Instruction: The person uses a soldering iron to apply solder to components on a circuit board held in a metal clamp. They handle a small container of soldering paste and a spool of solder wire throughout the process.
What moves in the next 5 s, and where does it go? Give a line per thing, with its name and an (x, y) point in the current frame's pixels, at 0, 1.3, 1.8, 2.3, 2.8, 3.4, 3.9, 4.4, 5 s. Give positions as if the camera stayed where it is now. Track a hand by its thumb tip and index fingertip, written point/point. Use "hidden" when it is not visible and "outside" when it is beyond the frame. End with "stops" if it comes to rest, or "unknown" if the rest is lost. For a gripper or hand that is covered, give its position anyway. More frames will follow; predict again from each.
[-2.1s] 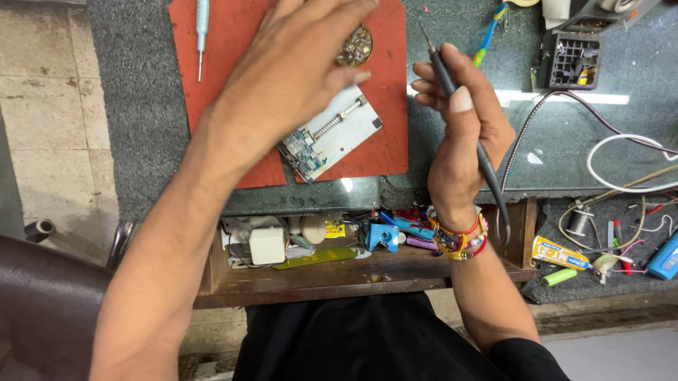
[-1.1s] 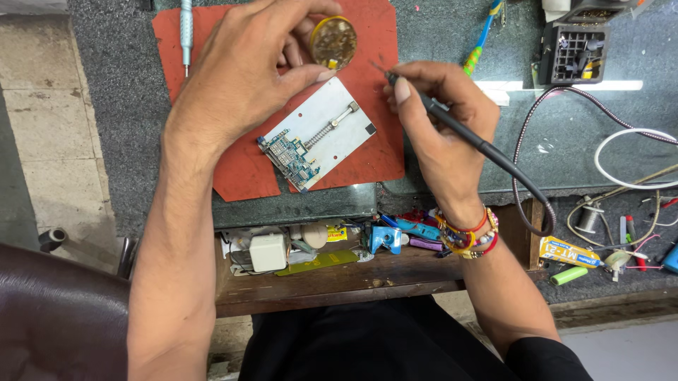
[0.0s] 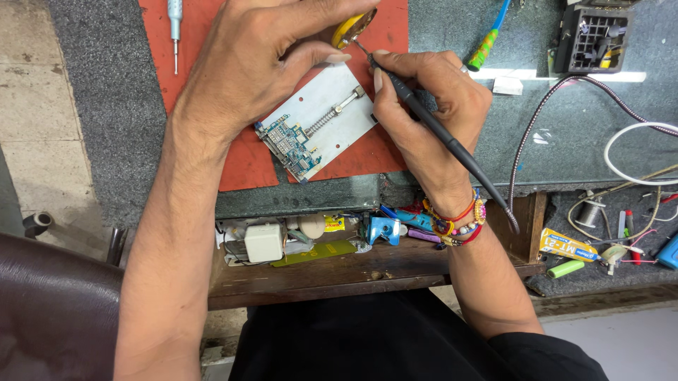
black soldering iron: (430, 121) (437, 114) (441, 113) (498, 107) (474, 136) (428, 239) (423, 244) (410, 224) (406, 217)
round yellow soldering paste tin: (353, 28) (353, 22) (353, 21) (329, 15) (319, 40) stops
left hand: (332, 50)/(353, 11) (337, 51)/(343, 21) (339, 50)/(330, 32) (328, 40)/(307, 20) (269, 152)/(247, 125) (265, 140)/(255, 141) (269, 138)/(258, 135) (295, 173)/(257, 115) (305, 180)/(270, 116)
right hand: (382, 77)/(385, 60) (386, 64)/(389, 51) (386, 64)/(389, 55) (465, 67)/(446, 71) (449, 107)/(427, 122) (409, 193)/(411, 183) (407, 197)/(408, 186) (359, 191)/(367, 179) (351, 182)/(354, 174)

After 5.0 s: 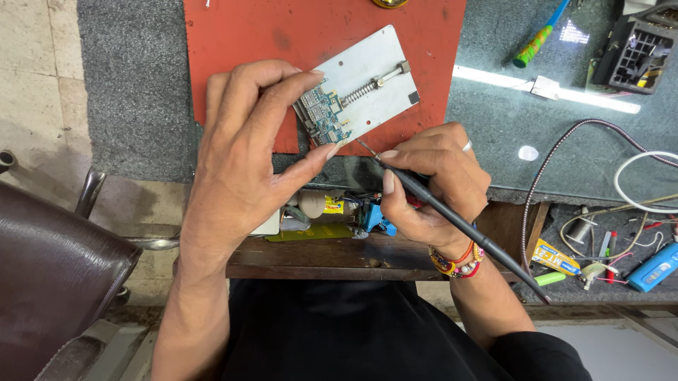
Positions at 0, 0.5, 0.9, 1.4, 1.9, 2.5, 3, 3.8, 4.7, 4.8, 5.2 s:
black soldering iron: (443, 210) (433, 209) (433, 210) (434, 211) (435, 214) (441, 211) (438, 211) (447, 210) (532, 38) (521, 36) (507, 30)
metal clamp with circuit board: (356, 89) (355, 89) (356, 89) (358, 89) (358, 90) (357, 88) (359, 88) (356, 86) (355, 115) (355, 115) (347, 123)
left hand: (336, 156)/(317, 78) (338, 156)/(317, 83) (340, 153)/(322, 87) (340, 151)/(324, 87) (339, 153)/(324, 89) (339, 157)/(321, 92) (340, 156)/(320, 93) (336, 156)/(317, 90) (321, 167)/(309, 28) (338, 153)/(294, 38) (323, 139)/(296, 57)
right hand: (387, 166)/(395, 157) (379, 166)/(388, 156) (377, 168)/(386, 158) (379, 169)/(385, 158) (381, 170)/(385, 158) (387, 166)/(390, 156) (383, 167)/(387, 158) (392, 167)/(401, 157) (447, 1)/outside outside (431, 6)/outside

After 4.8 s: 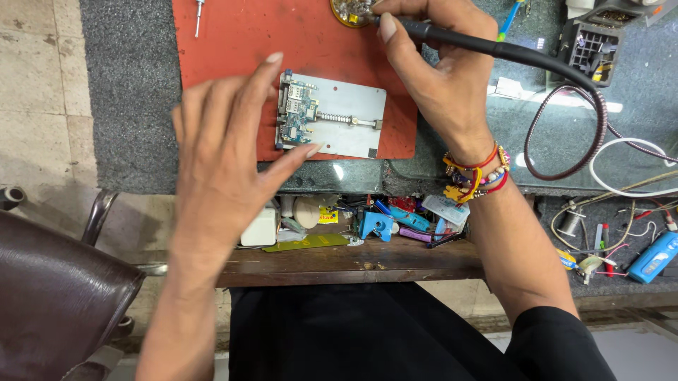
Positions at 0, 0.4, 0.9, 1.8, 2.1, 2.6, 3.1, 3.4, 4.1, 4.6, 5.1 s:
black soldering iron: (462, 40) (451, 37) (453, 42) (416, 172) (410, 172) (396, 179) (395, 181) (395, 180) (394, 180) (395, 181) (424, 172)
left hand: (322, 153)/(274, 55) (307, 142)/(276, 68) (306, 124)/(323, 48) (299, 123)/(297, 96) (301, 121)/(302, 96) (296, 111)/(302, 86) (300, 113)/(303, 88) (299, 113)/(302, 88) (297, 112)/(301, 89) (297, 111)/(300, 94) (284, 116)/(313, 87)
right hand: (388, 18)/(382, 8) (387, 23)/(378, 13) (386, 24)/(382, 29) (355, 140)/(364, 130) (351, 141)/(357, 130) (343, 147)/(342, 133) (342, 147)/(339, 135) (343, 146)/(339, 134) (340, 147)/(337, 135) (341, 146)/(340, 136) (371, 131)/(370, 120)

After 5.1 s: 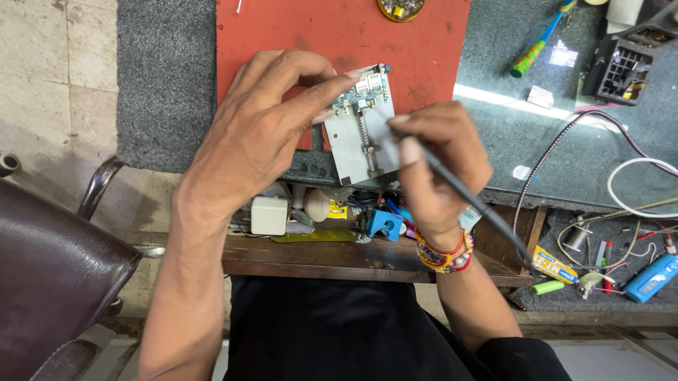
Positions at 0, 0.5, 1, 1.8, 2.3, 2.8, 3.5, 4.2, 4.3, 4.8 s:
black soldering iron: (458, 186) (498, 92) (479, 87) (431, 206) (421, 202) stops
metal clamp with circuit board: (360, 124) (363, 143) (359, 125) (359, 100) (365, 95) stops
left hand: (314, 112)/(351, 85) (324, 137)/(334, 100) (330, 152)/(300, 122) (344, 160)/(318, 141) (345, 153)/(319, 89) stops
right hand: (405, 138)/(406, 125) (436, 43)/(436, 28) (423, 41)/(422, 29) (393, 169)/(411, 157) (386, 167)/(400, 160) (378, 171)/(391, 159) stops

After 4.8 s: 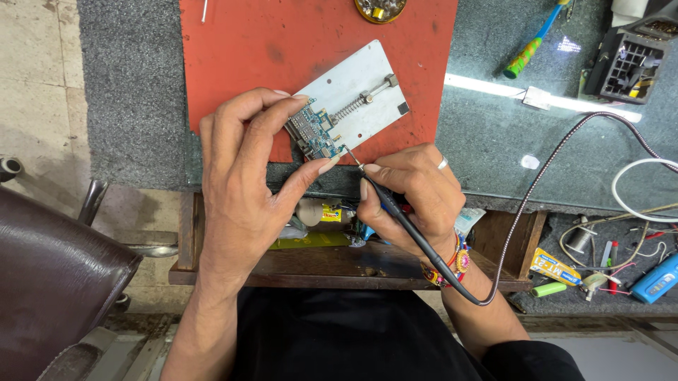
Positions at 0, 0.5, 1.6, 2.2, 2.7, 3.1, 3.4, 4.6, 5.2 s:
black soldering iron: (400, 217) (401, 218) (400, 213) (400, 213) (400, 216) (401, 218) (400, 219) (410, 221) (435, 218)
left hand: (330, 164)/(300, 101) (331, 166)/(301, 104) (331, 166)/(301, 104) (333, 168)/(301, 105) (334, 166)/(303, 109) (333, 166)/(304, 118) (335, 164)/(306, 115) (333, 169)/(311, 124) (334, 168)/(299, 116)
right hand: (364, 178)/(374, 171) (365, 179)/(374, 171) (366, 172)/(372, 164) (363, 174)/(371, 165) (361, 174)/(371, 167) (360, 178)/(372, 169) (361, 177)/(370, 169) (360, 184)/(375, 175) (375, 177)/(394, 168)

